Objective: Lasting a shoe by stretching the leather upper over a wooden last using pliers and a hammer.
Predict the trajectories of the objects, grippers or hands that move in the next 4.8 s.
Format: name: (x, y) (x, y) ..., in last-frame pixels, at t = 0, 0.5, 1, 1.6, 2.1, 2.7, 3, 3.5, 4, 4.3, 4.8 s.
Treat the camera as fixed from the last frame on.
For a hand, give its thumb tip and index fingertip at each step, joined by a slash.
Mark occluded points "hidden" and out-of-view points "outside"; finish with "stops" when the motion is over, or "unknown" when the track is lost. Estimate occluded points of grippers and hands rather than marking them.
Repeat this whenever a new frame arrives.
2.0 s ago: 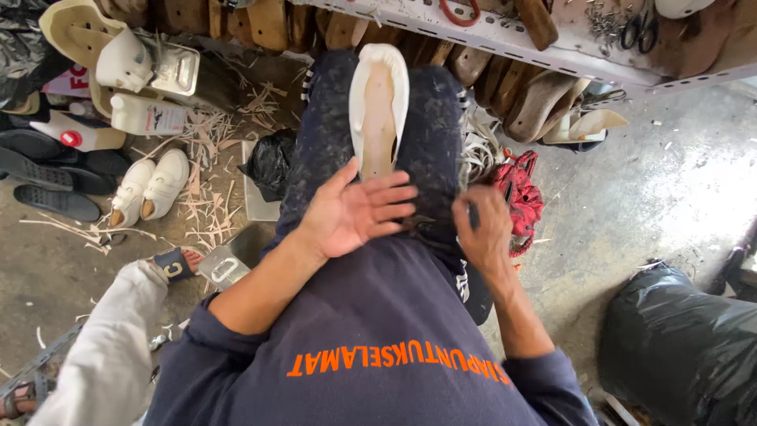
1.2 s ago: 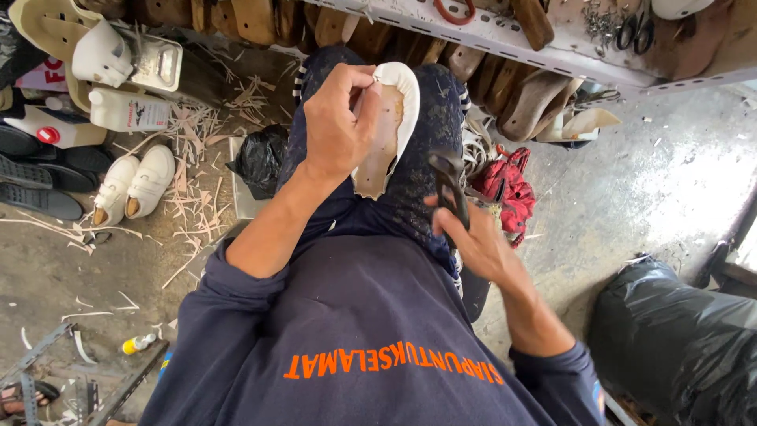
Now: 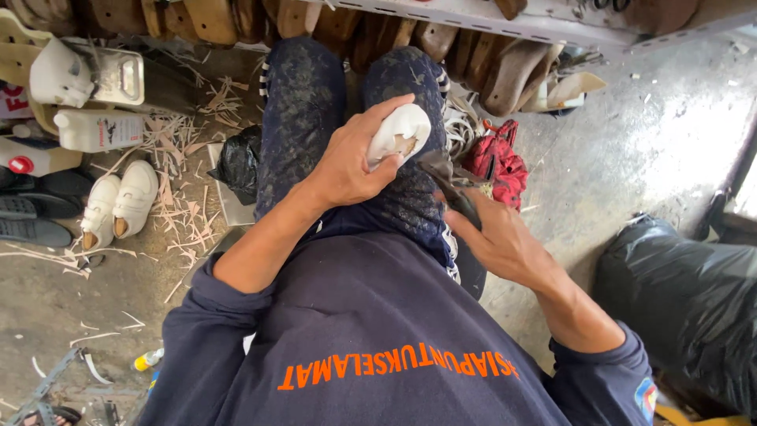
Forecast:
white leather shoe upper on wooden last: (390, 142) (401, 147) (401, 146) (401, 145) (398, 136) (387, 118) (390, 124) (397, 134) (394, 131) (400, 135) (392, 125)
black metal lasting pliers: (452, 187) (448, 200) (454, 204) (449, 194) (452, 189) (434, 170) (430, 202) (441, 184) (437, 181) (448, 190) (431, 178)
left hand: (398, 164)/(408, 96) (407, 172)/(423, 113) (414, 176)/(423, 123) (414, 168)/(433, 141) (409, 159)/(414, 106) (405, 149)/(407, 89) (399, 145)/(401, 91) (405, 164)/(414, 107) (406, 157)/(409, 104) (410, 165)/(418, 117) (404, 152)/(406, 97)
right hand: (441, 221)/(444, 205) (452, 221)/(424, 208) (444, 222)/(439, 244) (445, 206)/(449, 218) (440, 209)/(441, 228) (416, 190)/(419, 196) (436, 222)/(413, 208) (442, 203)/(423, 196) (427, 204)/(432, 208) (434, 208)/(431, 208) (423, 191)/(426, 191)

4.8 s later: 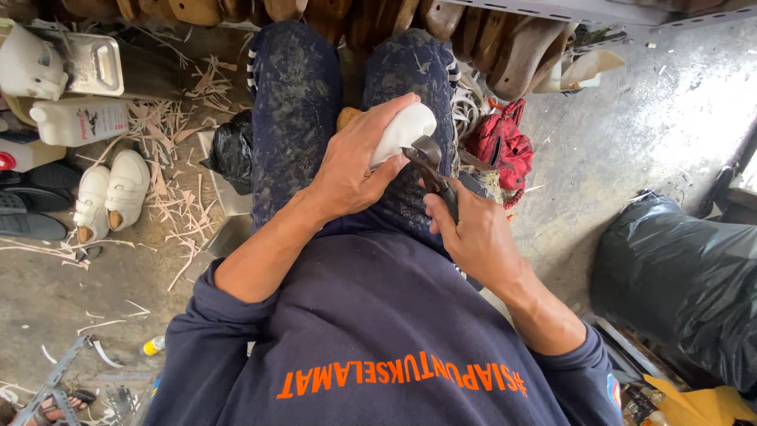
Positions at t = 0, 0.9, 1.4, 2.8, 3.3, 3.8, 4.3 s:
white leather shoe upper on wooden last: (394, 133) (384, 152) (391, 136) (391, 138) (393, 133) (387, 140) (386, 135)
black metal lasting pliers: (435, 180) (430, 197) (435, 171) (432, 179) (436, 168) (426, 188) (427, 167)
left hand: (406, 154)/(409, 96) (402, 164)/(405, 123) (390, 137)/(401, 97) (391, 139)/(404, 103) (394, 135)/(408, 101) (390, 140)/(401, 110) (385, 130)/(400, 103)
right hand: (427, 195)/(430, 193) (425, 211)/(434, 199) (438, 190)/(433, 162) (439, 199)/(425, 164) (441, 179)/(443, 161) (436, 202)/(425, 173) (429, 184)/(404, 176)

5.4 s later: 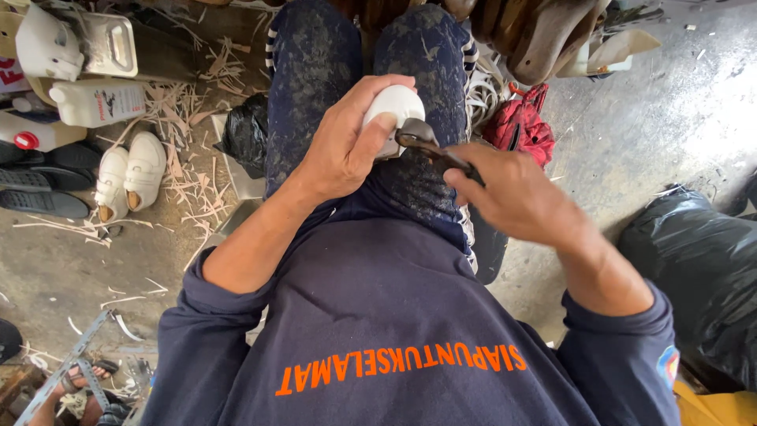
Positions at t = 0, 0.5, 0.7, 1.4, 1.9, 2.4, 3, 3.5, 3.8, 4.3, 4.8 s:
white leather shoe upper on wooden last: (392, 117) (397, 129) (393, 129) (383, 116) (393, 127) (393, 131) (380, 121) (383, 123) (392, 134) (383, 133) (378, 131)
black metal lasting pliers: (440, 154) (442, 185) (438, 180) (430, 156) (436, 168) (436, 188) (426, 163) (432, 168) (433, 188) (421, 184) (427, 203)
left hand: (392, 113)/(411, 85) (406, 139)/(421, 102) (400, 133)/(415, 103) (385, 113)/(402, 87) (395, 129)/(410, 100) (401, 137)/(417, 107) (386, 120)/(403, 94) (389, 124)/(406, 98) (401, 139)/(414, 108) (395, 138)/(407, 108) (396, 137)/(402, 109)
right hand: (449, 174)/(443, 161) (453, 206)/(458, 185) (443, 197)/(450, 177) (427, 174)/(427, 168) (443, 187)/(436, 160) (447, 208)/(451, 189) (421, 176)/(425, 158) (430, 173)/(435, 157) (434, 196)/(448, 191) (419, 198)/(425, 178) (425, 252)/(422, 205)

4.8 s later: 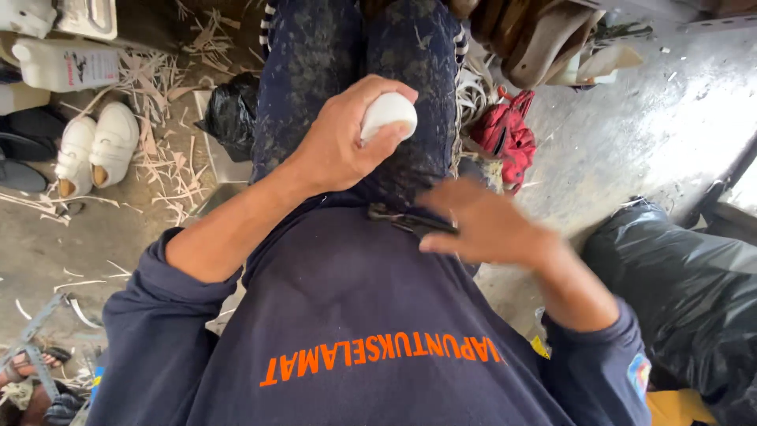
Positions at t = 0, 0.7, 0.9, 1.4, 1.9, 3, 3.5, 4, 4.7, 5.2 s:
white leather shoe upper on wooden last: (387, 118) (395, 111) (395, 115) (392, 113) (386, 110) (325, 111) (322, 109) (323, 102) (319, 109) (373, 123)
cobbler's hammer with wooden handle: hidden (543, 40) (527, 81) (473, 101) (491, 96) (418, 124) (420, 120) (420, 101) (391, 101) (509, 85)
left hand: (406, 126)/(412, 98) (419, 122)/(399, 40) (421, 125)/(401, 40) (420, 119)/(396, 34) (414, 120)/(390, 36) (320, 92)/(291, 42) (317, 93)/(291, 50) (316, 85)/(290, 41) (309, 85)/(289, 51) (406, 74)/(421, 53)
right hand: (420, 245)/(417, 198) (519, 72)/(518, 72) (485, 111)/(473, 121) (441, 124)/(446, 74) (462, 119)/(495, 147) (382, 126)/(413, 126) (364, 131)/(376, 167) (358, 112)/(385, 100) (362, 120)/(379, 115) (483, 98)/(471, 103)

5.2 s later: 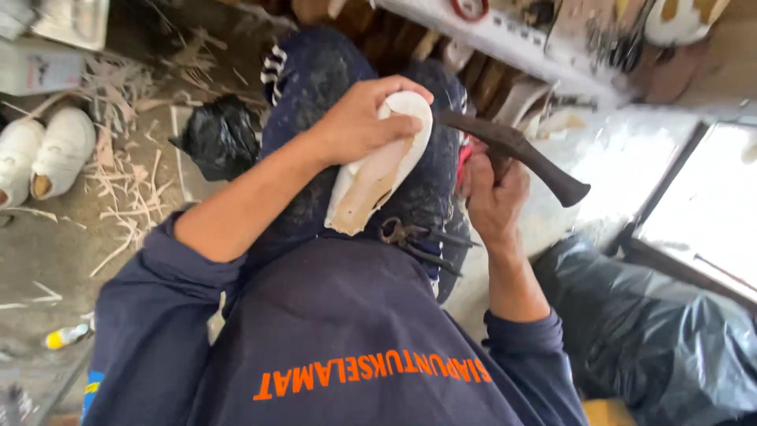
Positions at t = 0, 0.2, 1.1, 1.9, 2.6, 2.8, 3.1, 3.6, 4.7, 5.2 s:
white leather shoe upper on wooden last: (381, 162) (396, 152) (398, 159) (391, 155) (396, 159) (389, 160) (392, 156) (390, 165) (402, 230) (397, 221)
cobbler's hammer with wooden handle: (506, 144) (523, 176) (559, 196) (496, 140) (512, 189) (463, 152) (469, 152) (464, 148) (530, 292) (477, 287)
left hand: (417, 123)/(430, 106) (421, 74)/(442, 107) (415, 68)/(448, 114) (411, 85)/(443, 109) (425, 122)/(418, 60) (420, 120)/(409, 58) (421, 116)/(408, 56) (420, 115)/(409, 53) (418, 253)/(428, 190) (417, 243)/(425, 180)
right hand: (484, 153)/(471, 154) (484, 172)/(475, 190) (525, 196)/(510, 199) (468, 173)/(484, 165) (488, 179)/(475, 184) (436, 150)/(449, 147) (452, 156)/(459, 154) (442, 148)/(455, 134) (501, 289)/(508, 271) (468, 290)/(472, 276)

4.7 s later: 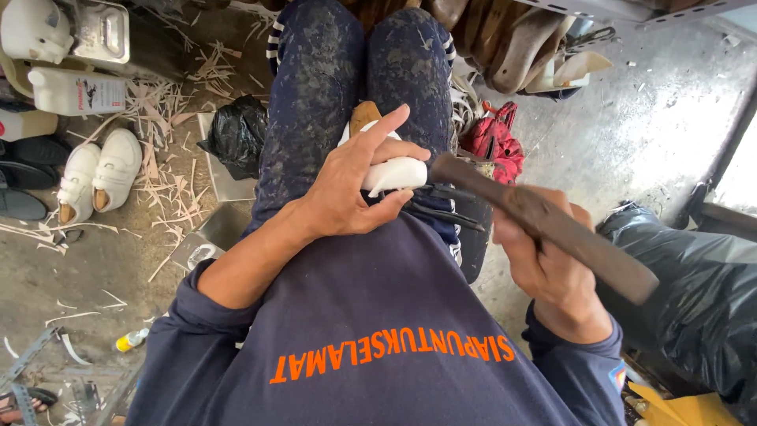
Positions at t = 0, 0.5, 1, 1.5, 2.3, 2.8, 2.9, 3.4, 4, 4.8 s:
white leather shoe upper on wooden last: (384, 163) (378, 155) (374, 146) (362, 143) (360, 146) (366, 130) (357, 127) (366, 145) (395, 123) (432, 112)
black metal lasting pliers: (441, 204) (441, 204) (441, 204) (441, 204) (441, 204) (441, 204) (441, 204) (441, 204) (441, 204) (456, 162)
cobbler's hammer with wooden handle: (535, 215) (471, 213) (477, 194) (481, 172) (485, 180) (466, 161) (452, 171) hidden hidden hidden
left hand: (408, 191)/(399, 112) (406, 181)/(396, 103) (400, 169)/(385, 89) (380, 163)/(360, 84) (373, 171)/(350, 93) (381, 153)/(361, 73) (376, 146)/(356, 66) (383, 181)/(391, 139) (416, 138)/(415, 86) (425, 127)/(448, 76)
right hand: (502, 216)/(508, 198) (463, 218)/(464, 202) (462, 190)/(470, 184) (459, 172)/(456, 217) (452, 190)/(447, 196) (448, 162)/(443, 132) (445, 166)/(448, 160) outside (452, 154)/(463, 153) (468, 180)/(444, 174)

